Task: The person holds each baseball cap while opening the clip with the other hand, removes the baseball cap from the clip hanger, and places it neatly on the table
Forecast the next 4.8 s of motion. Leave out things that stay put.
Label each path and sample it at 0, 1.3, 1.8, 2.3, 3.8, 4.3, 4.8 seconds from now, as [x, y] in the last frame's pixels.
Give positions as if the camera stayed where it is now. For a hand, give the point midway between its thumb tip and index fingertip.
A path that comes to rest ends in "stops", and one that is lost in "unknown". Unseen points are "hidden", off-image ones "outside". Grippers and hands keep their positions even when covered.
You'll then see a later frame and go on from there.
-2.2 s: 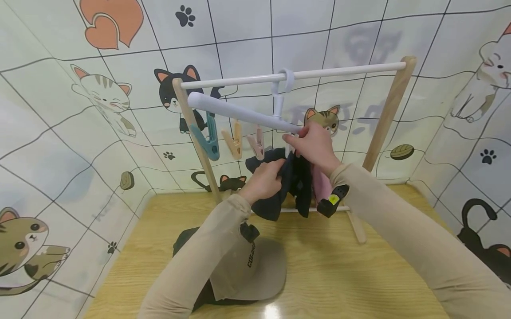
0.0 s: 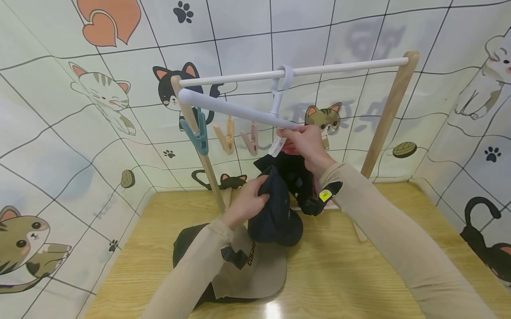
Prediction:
navy baseball cap: [275, 213] [263, 246] [265, 254] [264, 255] [265, 262] stops
pale blue clip hanger: [273, 120] [277, 121] [279, 121] [276, 122] [257, 124] stops
left hand: [275, 186] [251, 226] [244, 242] [241, 250] [251, 213] [285, 190] [313, 174]
right hand: [284, 132] [293, 136] [313, 125] [311, 135] [337, 120] [332, 124] [331, 127]

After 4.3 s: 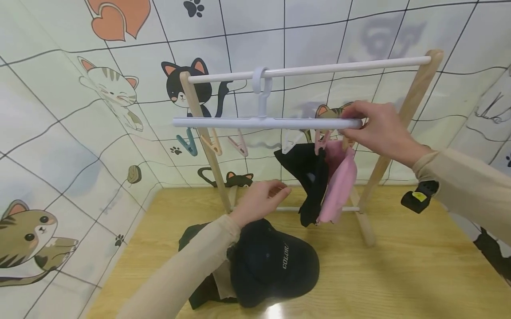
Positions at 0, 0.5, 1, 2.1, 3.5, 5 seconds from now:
black baseball cap: [308, 177] [307, 181] [312, 200] [325, 201] [311, 217] [291, 261]
pale blue clip hanger: [263, 123] [263, 124] [266, 123] [267, 122] [286, 122] [291, 121]
left hand: [293, 191] [323, 177] [320, 169] [333, 170] [322, 182] [291, 221]
right hand: [345, 125] [345, 129] [357, 128] [329, 135] [323, 139] [322, 150]

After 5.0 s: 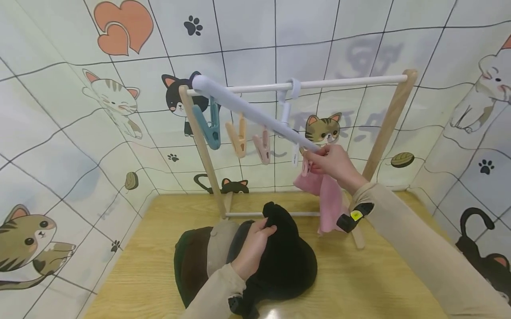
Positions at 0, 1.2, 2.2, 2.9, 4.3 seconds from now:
black baseball cap: [282, 260] [278, 262] [281, 272] stops
pink baseball cap: [327, 195] [327, 195] [327, 195] [327, 195] [307, 215]
pale blue clip hanger: [283, 129] [272, 122] [256, 130] [251, 131] [238, 130]
left hand: [283, 223] [253, 244] [249, 242] [283, 208] [320, 207]
right hand: [311, 156] [337, 143] [334, 145] [335, 141] [318, 174]

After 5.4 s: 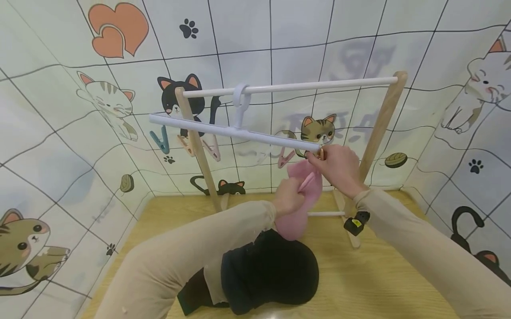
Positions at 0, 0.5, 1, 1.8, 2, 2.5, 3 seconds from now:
pink baseball cap: [299, 203] [308, 207] [311, 204] [308, 195] [307, 213] [305, 237] [308, 255]
pale blue clip hanger: [238, 133] [241, 134] [240, 134] [252, 133] [257, 133] [252, 133] [249, 134]
left hand: [305, 195] [317, 192] [319, 194] [315, 191] [311, 193] [310, 212] [311, 242]
right hand: [319, 159] [326, 155] [328, 158] [336, 145] [338, 140] [336, 149] [333, 156]

